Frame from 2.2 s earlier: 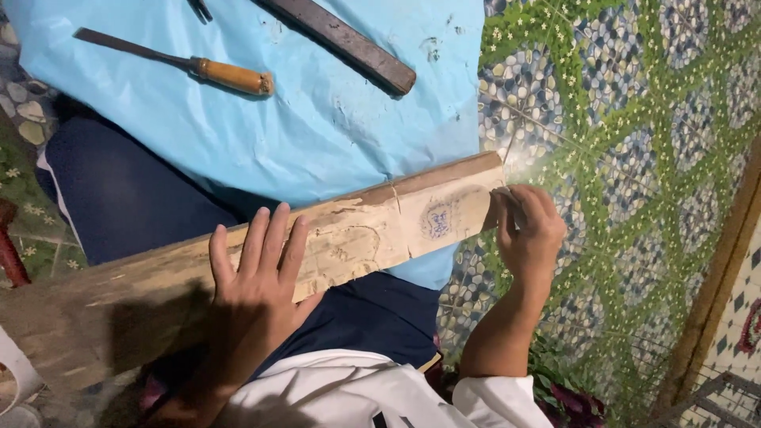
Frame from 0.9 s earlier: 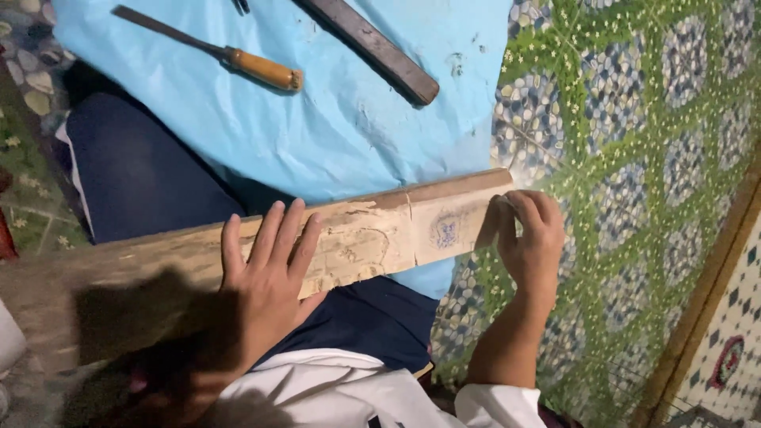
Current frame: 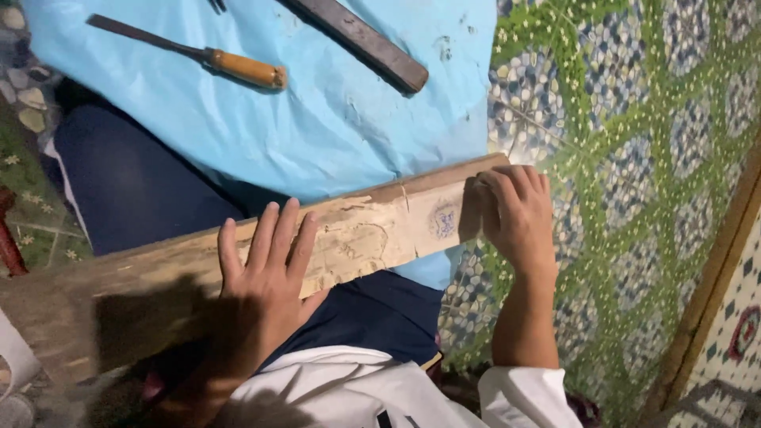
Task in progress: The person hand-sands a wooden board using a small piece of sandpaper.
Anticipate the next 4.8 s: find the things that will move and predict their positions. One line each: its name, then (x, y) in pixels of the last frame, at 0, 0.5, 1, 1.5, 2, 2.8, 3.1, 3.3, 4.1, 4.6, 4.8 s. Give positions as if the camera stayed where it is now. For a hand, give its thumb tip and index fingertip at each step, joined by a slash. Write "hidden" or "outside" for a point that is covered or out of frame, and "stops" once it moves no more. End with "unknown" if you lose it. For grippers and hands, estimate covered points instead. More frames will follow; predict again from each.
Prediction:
small piece of sandpaper: (485, 187) (492, 190) (497, 186) (497, 183) (489, 189) (466, 184) (468, 191) (485, 182) (501, 207) (518, 220) (520, 220)
right hand: (482, 186)/(484, 178) (488, 189)/(495, 180) (497, 185)/(502, 180) (496, 186)/(501, 182) (488, 188)/(491, 181) (472, 185)/(464, 180) (468, 191)/(466, 187) (484, 187)/(482, 176) (507, 208)/(504, 201) (512, 216)/(514, 213) (508, 213)/(510, 208)

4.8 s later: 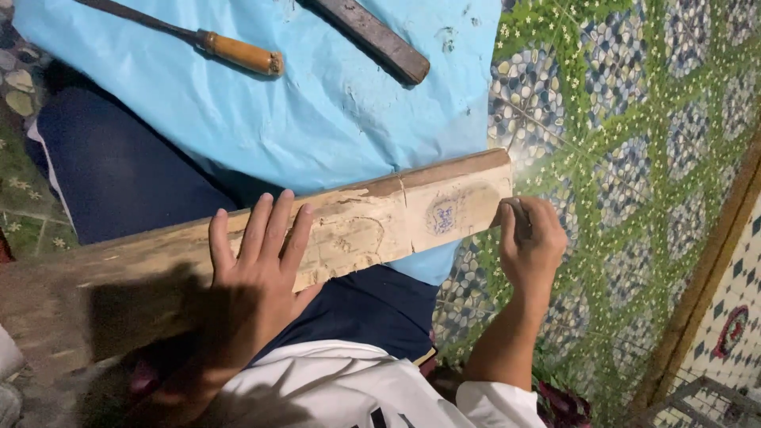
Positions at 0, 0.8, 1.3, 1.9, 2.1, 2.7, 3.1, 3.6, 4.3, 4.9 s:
small piece of sandpaper: (520, 214) (519, 198) (520, 200) (497, 191) (508, 193) (488, 187) (481, 183) (478, 187) (460, 182) (480, 182)
wooden board: (257, 258) (256, 256) (252, 262) (255, 259) (252, 263) (252, 258) (254, 258) (250, 262) (258, 262) (278, 251)
right hand: (508, 206)/(511, 202) (502, 190)/(508, 186) (501, 189)/(508, 181) (487, 180)/(492, 175) (495, 181)/(500, 175) (484, 183)/(485, 170) (484, 182)/(482, 168) (476, 182)/(475, 170) (468, 189)/(463, 176) (480, 186)/(474, 172)

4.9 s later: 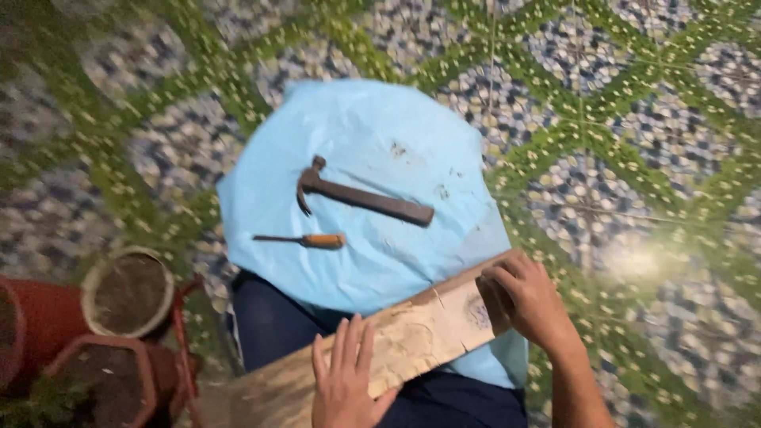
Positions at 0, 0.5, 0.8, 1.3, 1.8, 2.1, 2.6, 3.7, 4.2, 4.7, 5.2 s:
small piece of sandpaper: (491, 282) (554, 290) (573, 290) (582, 307) (603, 315) (572, 298) (541, 297) (537, 290) (537, 295) (525, 291) (528, 291)
wooden board: (363, 354) (394, 366) (401, 375) (392, 379) (393, 381) (386, 381) (385, 383) (384, 383) stops
left hand: (400, 388)/(371, 324) (424, 395)/(395, 331) (438, 406)/(411, 335) (420, 400)/(412, 349) (418, 394)/(408, 349) (416, 391)/(409, 349) (415, 394)/(411, 348) stops
right hand: (492, 284)/(484, 276) (545, 290)/(546, 276) (559, 287)/(562, 276) (563, 306)/(568, 298) (596, 312)/(599, 306) (561, 302)/(567, 294) (530, 294)/(533, 285) (537, 294)/(529, 279) (536, 297)/(528, 285) (524, 292)/(515, 282) (524, 292)/(514, 285)

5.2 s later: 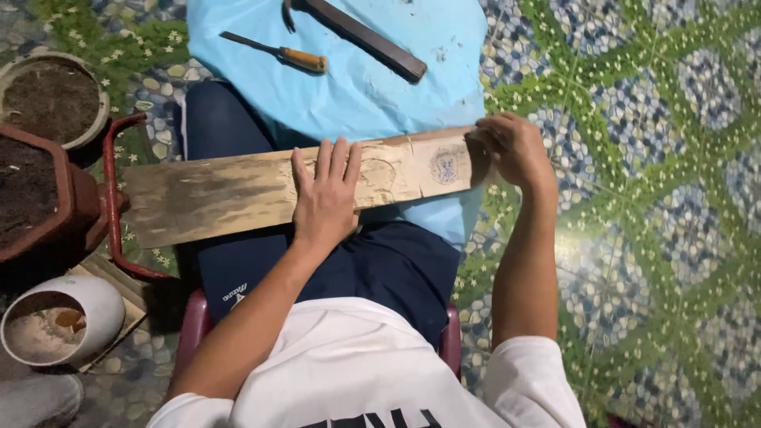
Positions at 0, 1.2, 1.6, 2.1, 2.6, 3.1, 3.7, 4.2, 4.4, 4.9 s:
small piece of sandpaper: (484, 134) (478, 137) (477, 139) (468, 139) (455, 140) (471, 138) (527, 142) (526, 153) (521, 160) (512, 164)
right hand: (480, 135)/(473, 127) (475, 135)/(468, 130) (475, 137)/(468, 129) (465, 136)/(459, 130) (458, 138)/(450, 131) (471, 135)/(465, 128) (524, 142)/(523, 130) (522, 154)/(527, 143) (513, 166)/(522, 154) (500, 163)/(507, 159)

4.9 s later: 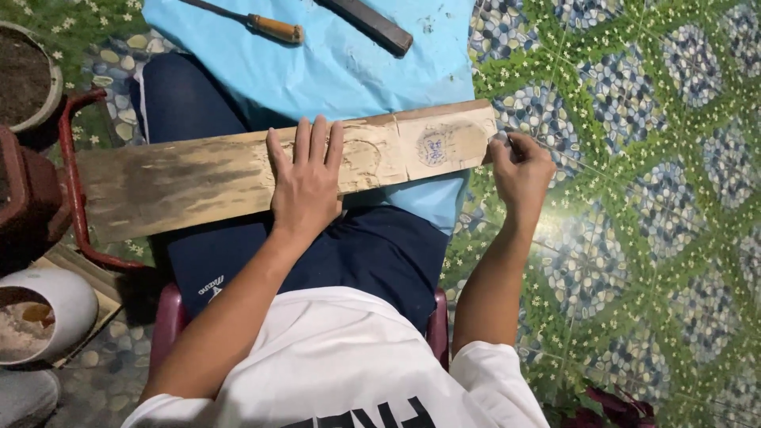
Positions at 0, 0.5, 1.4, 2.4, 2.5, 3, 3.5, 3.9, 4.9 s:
right hand: (493, 141)/(500, 136) (492, 125)/(503, 119) (496, 132)/(502, 128) (497, 134)/(502, 132) (498, 139)/(504, 136) (498, 138)/(504, 136) (499, 139)/(501, 140) (496, 133)/(502, 129) (491, 126)/(502, 117)

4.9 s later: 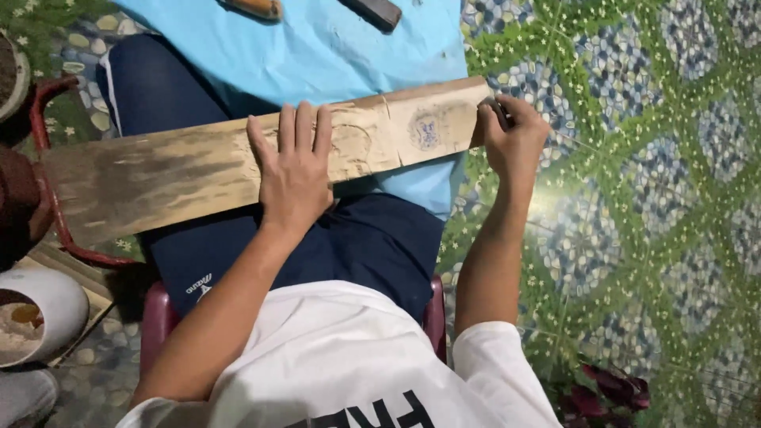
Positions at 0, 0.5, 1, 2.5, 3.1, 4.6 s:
small piece of sandpaper: (497, 111) (495, 112) (483, 99) (454, 98) (454, 97) (463, 92)
right hand: (485, 105)/(496, 95) (480, 106)/(487, 99) (471, 101)/(474, 92) (446, 90)/(440, 84) (449, 93)/(442, 86) (456, 90)/(454, 82)

